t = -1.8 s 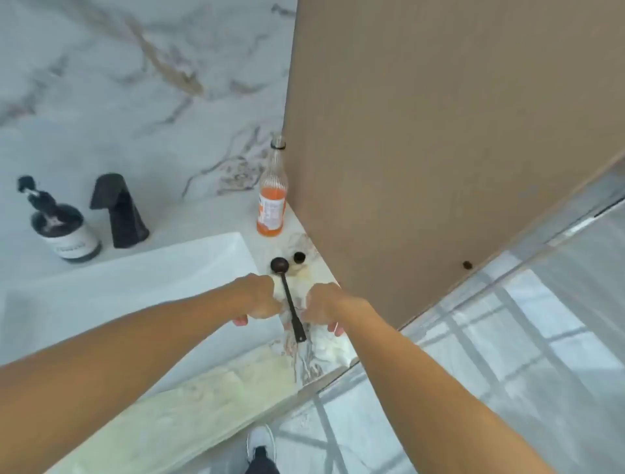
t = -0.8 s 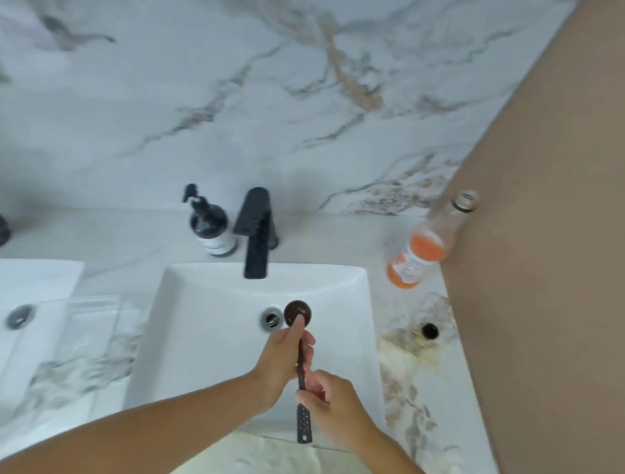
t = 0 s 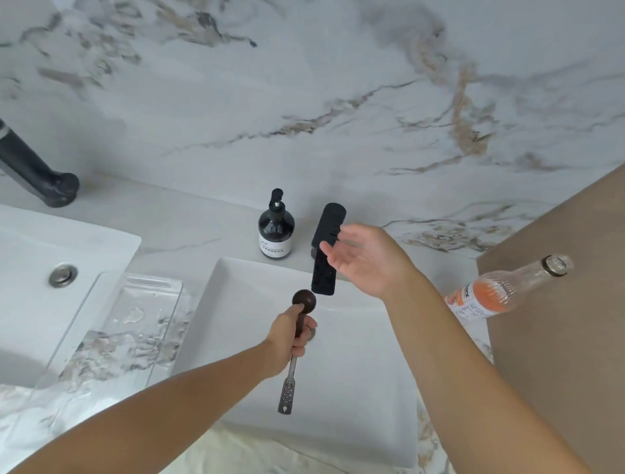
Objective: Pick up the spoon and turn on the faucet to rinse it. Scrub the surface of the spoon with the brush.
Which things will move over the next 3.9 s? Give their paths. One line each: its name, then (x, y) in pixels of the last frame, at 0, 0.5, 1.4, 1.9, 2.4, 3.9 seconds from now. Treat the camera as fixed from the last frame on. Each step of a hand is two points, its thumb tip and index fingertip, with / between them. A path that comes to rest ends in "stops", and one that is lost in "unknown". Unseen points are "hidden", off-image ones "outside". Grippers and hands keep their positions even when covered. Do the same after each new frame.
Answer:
dark brown long-handled spoon: (295, 352) (304, 350) (333, 328) (326, 337) (341, 333) (338, 333)
left hand: (301, 309)/(312, 328) (317, 305)/(326, 319) (316, 301)/(322, 300) (308, 305)/(317, 305) (309, 314)/(324, 310) (322, 276)/(318, 292)
right hand: (336, 230)/(329, 232) (367, 265)/(365, 254) (335, 343)/(352, 369) (327, 341)/(343, 368) (358, 336)/(366, 369) (342, 341)/(363, 374)

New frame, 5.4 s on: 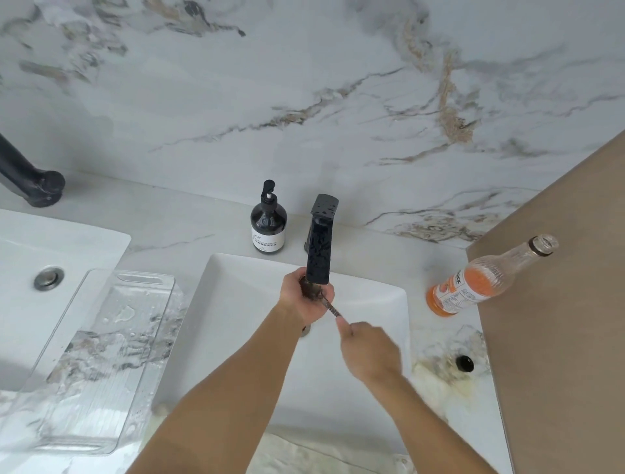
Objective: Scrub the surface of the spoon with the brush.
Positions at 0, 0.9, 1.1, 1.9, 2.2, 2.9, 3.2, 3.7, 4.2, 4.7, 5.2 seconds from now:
dark brown long-handled spoon: (335, 312) (312, 336) (324, 317) (328, 323) (347, 287) (341, 272) (315, 292) (286, 299) (274, 298) (307, 294) (351, 308)
left hand: (320, 274)/(316, 277) (318, 285)/(322, 297) (302, 294)/(305, 300) (300, 288)/(312, 289) (300, 303)/(312, 306) (294, 299)/(309, 294) (266, 309)/(283, 301) (233, 311)/(253, 307) (221, 302)/(241, 301) (254, 287)/(276, 286) (317, 286)/(324, 281)
right hand: (344, 314)/(343, 347) (307, 330)/(308, 356) (328, 320)/(348, 344) (317, 297)/(315, 292) (329, 289)/(329, 287) (330, 297)/(349, 300) (301, 290)/(303, 290) (308, 289)/(306, 291) (322, 293)/(328, 288) (358, 301)/(359, 298) (396, 340)/(393, 332)

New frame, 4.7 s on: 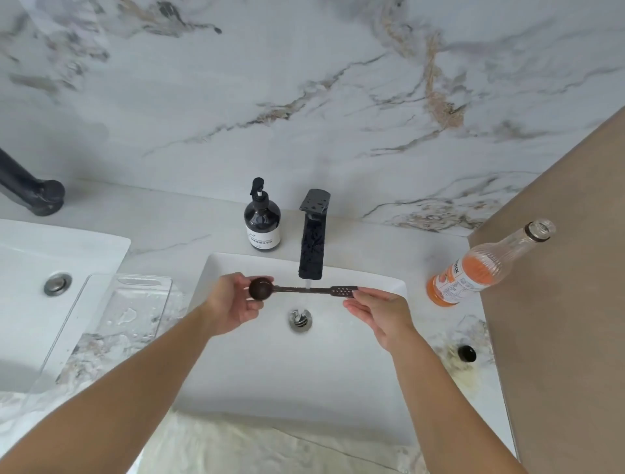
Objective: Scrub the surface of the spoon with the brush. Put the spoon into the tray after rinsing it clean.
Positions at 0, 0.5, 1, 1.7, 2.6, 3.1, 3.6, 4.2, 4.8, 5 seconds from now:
dark brown long-handled spoon: (303, 290) (348, 303) (330, 325) (334, 324) (308, 357) (313, 308) (345, 225) (353, 256) (335, 302) (335, 297)
left hand: (250, 285)/(272, 283) (312, 282)/(320, 276) (308, 277)/(307, 280) (296, 261)/(317, 278) (301, 290)/(310, 296) (320, 208)/(339, 242) (357, 210)/(383, 181) (366, 253)/(385, 235) (362, 282)/(343, 270) (357, 286)/(336, 275)
right hand: (353, 295)/(355, 292) (393, 332)/(391, 325) (347, 349)/(343, 368) (342, 348)/(345, 343) (310, 314)/(314, 308) (312, 295)/(294, 317) (346, 220)/(312, 241) (330, 314)/(324, 302) (322, 341)/(316, 337) (324, 332)/(324, 335)

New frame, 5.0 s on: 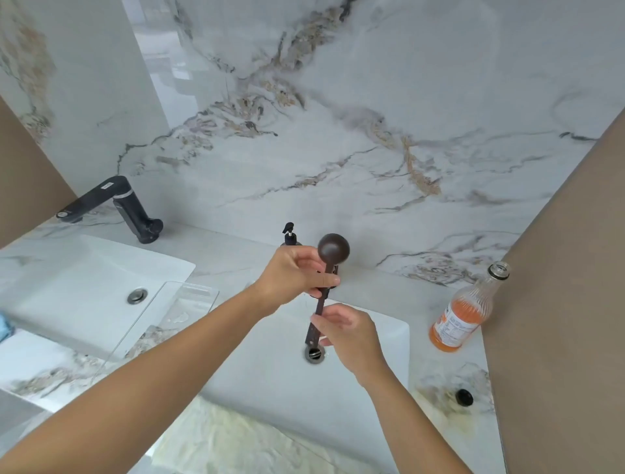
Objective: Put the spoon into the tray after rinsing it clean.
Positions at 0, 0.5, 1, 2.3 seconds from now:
dark brown long-handled spoon: (323, 293) (303, 316) (239, 307) (166, 336)
left hand: (336, 284)/(324, 277) (318, 301)/(301, 297) (245, 280)/(246, 285) (177, 321)/(175, 326)
right hand: (314, 320)/(314, 323) (293, 341)/(298, 347) (238, 324)/(230, 325) (169, 342)/(160, 342)

